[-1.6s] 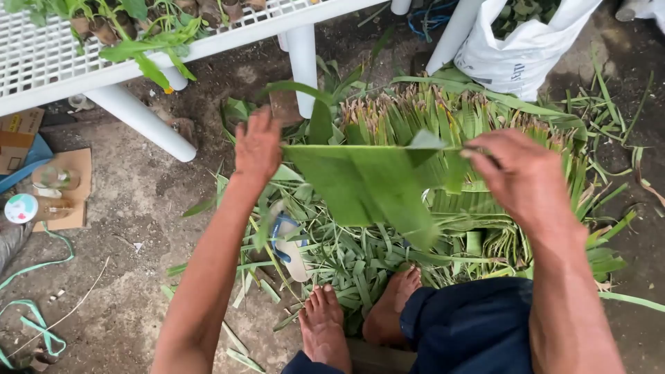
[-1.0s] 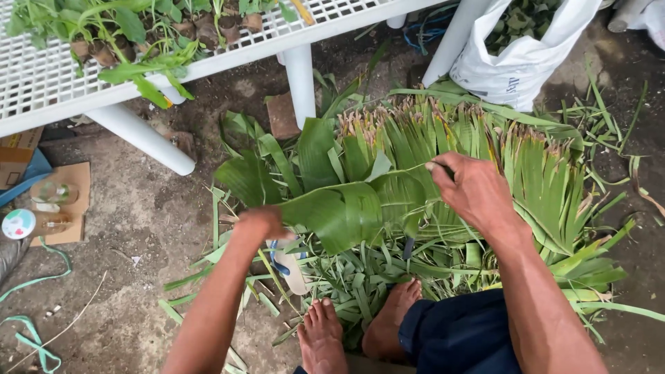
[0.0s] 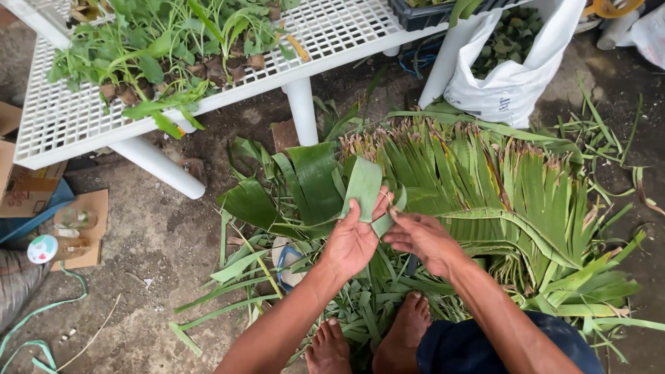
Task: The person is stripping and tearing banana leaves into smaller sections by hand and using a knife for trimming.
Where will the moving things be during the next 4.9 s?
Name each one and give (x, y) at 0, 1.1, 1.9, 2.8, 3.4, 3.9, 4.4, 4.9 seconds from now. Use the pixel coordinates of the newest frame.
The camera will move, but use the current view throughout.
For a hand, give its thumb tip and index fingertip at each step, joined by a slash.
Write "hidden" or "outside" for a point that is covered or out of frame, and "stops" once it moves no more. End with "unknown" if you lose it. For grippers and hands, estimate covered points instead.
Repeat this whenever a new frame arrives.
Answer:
broad banana leaf section: (363, 189) (373, 202) (377, 197) (387, 200) (365, 201) (379, 182) (370, 206) (383, 210)
bunch of narrow banana leaf strips: hidden (408, 190) (411, 188) (476, 199) (394, 199) (447, 177) (445, 182) (420, 192)
left hand: (354, 201)/(374, 190) (387, 220)/(380, 205) (390, 220)/(382, 210) (386, 226)/(382, 228) (378, 211)/(377, 213) (397, 195)/(407, 201) (384, 224)/(390, 222) (364, 219)/(384, 218)
right hand: (392, 216)/(391, 220) (399, 219)/(396, 214) (397, 216)/(397, 211) (545, 144)/(548, 140) (393, 205)/(397, 208) (435, 190)/(440, 188) (436, 206)/(431, 201) (395, 219)/(396, 214)

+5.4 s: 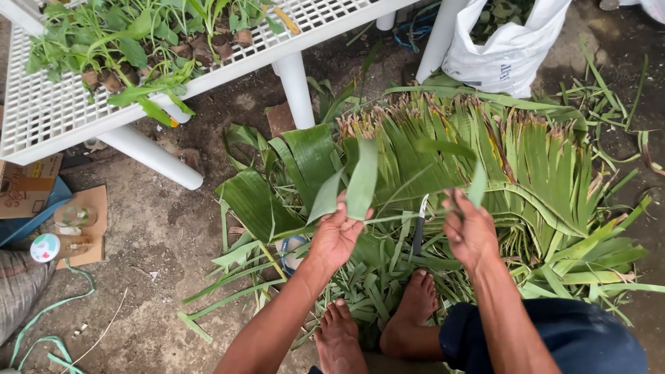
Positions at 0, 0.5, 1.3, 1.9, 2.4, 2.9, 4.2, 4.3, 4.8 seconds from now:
broad banana leaf section: (348, 187) (326, 193) (337, 198) (361, 219) (347, 220) (323, 222) (336, 223) stops
bunch of narrow banana leaf strips: (476, 184) (487, 222) (451, 211) (404, 215) (406, 215) (433, 202) (384, 227) (385, 226) (388, 222)
black-handled knife: (420, 224) (420, 224) (433, 218) (426, 229) (426, 229) (421, 230) (430, 201) stops
left hand: (343, 205)/(349, 193) (313, 213)/(317, 202) (330, 218)/(333, 205) (329, 226)/(360, 232) (351, 246)/(343, 237) (330, 247)/(323, 244) (346, 252)/(336, 245) stops
right hand: (455, 191)/(450, 192) (459, 242)/(458, 250) (430, 235)/(439, 236) (375, 237)/(384, 242) (390, 237)/(390, 241) (421, 241)/(429, 242) (361, 247)/(364, 244) (364, 247)/(367, 243) (389, 229)/(373, 241)

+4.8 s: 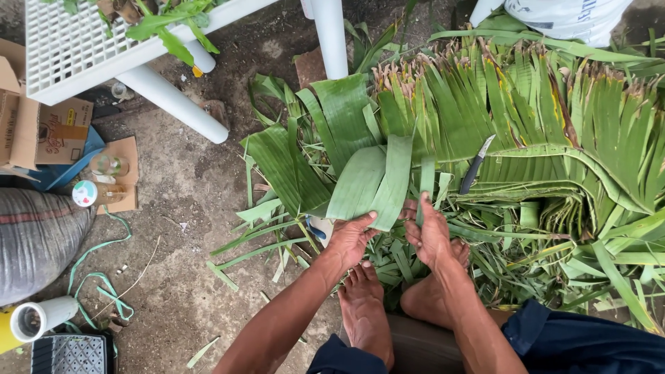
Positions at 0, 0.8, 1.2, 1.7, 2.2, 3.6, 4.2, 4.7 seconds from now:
broad banana leaf section: (371, 184) (368, 184) (372, 183) (373, 184) (376, 185) (352, 176) stops
bunch of narrow banana leaf strips: (426, 185) (419, 190) (422, 190) (423, 191) (427, 189) (446, 183) (433, 188) (409, 181)
left hand: (377, 216)/(368, 210) (374, 215)/(365, 208) (379, 217)/(370, 211) (383, 220)/(372, 212) (386, 220)/(376, 211) (373, 199)/(374, 198) (363, 206)/(361, 207) (366, 210)/(357, 213)
right hand: (427, 192)/(408, 205) (398, 208)/(399, 214) (394, 210)/(401, 215) (395, 211)/(404, 217) (395, 203)/(403, 209) (417, 188)/(421, 194) (417, 204)/(410, 199) (382, 193)/(381, 202)

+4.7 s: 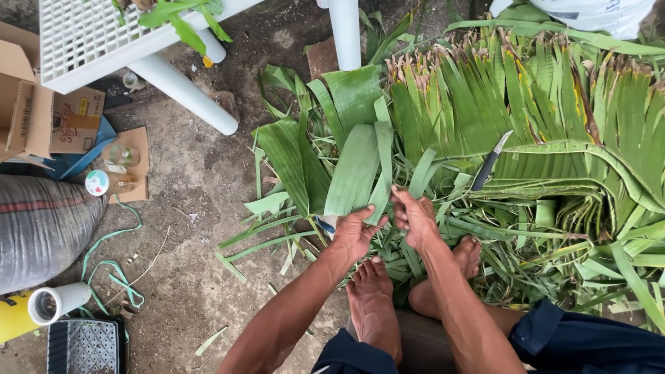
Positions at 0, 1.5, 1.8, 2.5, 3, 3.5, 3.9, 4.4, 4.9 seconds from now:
broad banana leaf section: (359, 171) (366, 165) (365, 165) (366, 165) (368, 164) (368, 168) (367, 163) (370, 160) (375, 165)
bunch of narrow banana leaf strips: (422, 177) (428, 179) (427, 180) (425, 181) (427, 179) (429, 172) (566, 173) (420, 183) (437, 179)
left hand: (376, 205)/(367, 208) (390, 202)/(391, 196) (391, 201)/(394, 196) (392, 202)/(393, 198) (388, 202)/(390, 200) (398, 216)/(397, 217) (387, 210)/(385, 208) (394, 195)/(392, 192) (487, 343)/(520, 299)
right hand: (393, 189)/(392, 198) (401, 210)/(404, 207) (399, 207)/(402, 205) (397, 208)/(399, 205) (399, 211)/(403, 211) (403, 186)/(410, 182) (541, 157)/(544, 157) (394, 216)/(400, 218) (411, 198)/(418, 209)

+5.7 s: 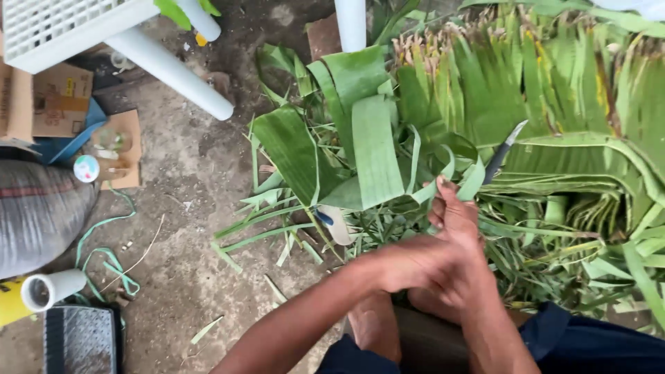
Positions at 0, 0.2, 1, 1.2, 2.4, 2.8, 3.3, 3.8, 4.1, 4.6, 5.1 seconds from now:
broad banana leaf section: (376, 153) (376, 153) (361, 152) (380, 161) (379, 159) (381, 161) (386, 162) stops
bunch of narrow banana leaf strips: (457, 177) (455, 174) (493, 186) (455, 182) (454, 184) (447, 180) (428, 181) stops
left hand: (482, 249)/(479, 279) (371, 188)/(391, 203) (363, 189)/(361, 193) (372, 197)/(370, 196) (372, 201)/(368, 204) (373, 203)/(368, 205) (375, 203)/(373, 206) stops
right hand: (436, 178)/(433, 187) (431, 177)/(429, 190) (476, 184)/(471, 189) (431, 201)/(434, 191) (438, 190)/(426, 204) (420, 191)/(409, 202) (390, 201)/(392, 207) stops

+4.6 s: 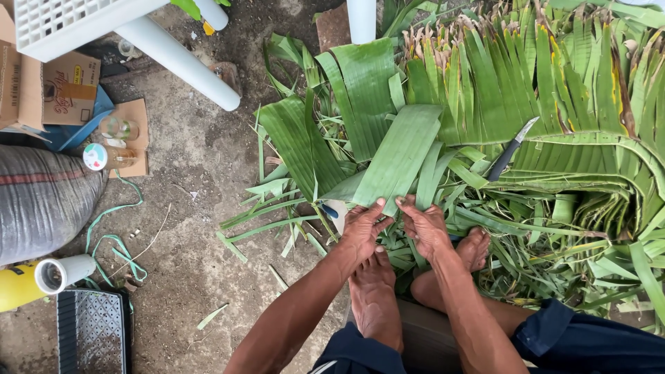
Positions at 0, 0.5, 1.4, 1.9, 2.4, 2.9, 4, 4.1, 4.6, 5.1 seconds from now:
broad banana leaf section: (398, 159) (400, 160) (384, 156) (392, 162) (391, 160) (389, 163) (391, 168) (391, 169) (389, 171) (398, 158)
bunch of narrow banana leaf strips: (433, 177) (435, 176) (445, 175) (435, 180) (438, 179) (440, 180) (438, 179) (438, 180) (431, 181) (477, 140)
left hand: (384, 198)/(378, 205) (383, 199)/(381, 204) (387, 201)/(377, 209) (398, 205)/(388, 204) (394, 203)/(390, 203) (397, 207)/(388, 208) (399, 207)/(390, 204) (398, 208)/(389, 203) (386, 212)/(380, 207) (394, 205)/(389, 198)
right hand: (395, 202)/(401, 204) (394, 200)/(399, 200) (407, 199)/(410, 204) (399, 208)/(403, 208) (401, 204)/(409, 210) (404, 206)/(409, 214) (400, 206)/(407, 215) (401, 208)/(408, 217) (398, 212)/(405, 219) (460, 144)/(461, 146)

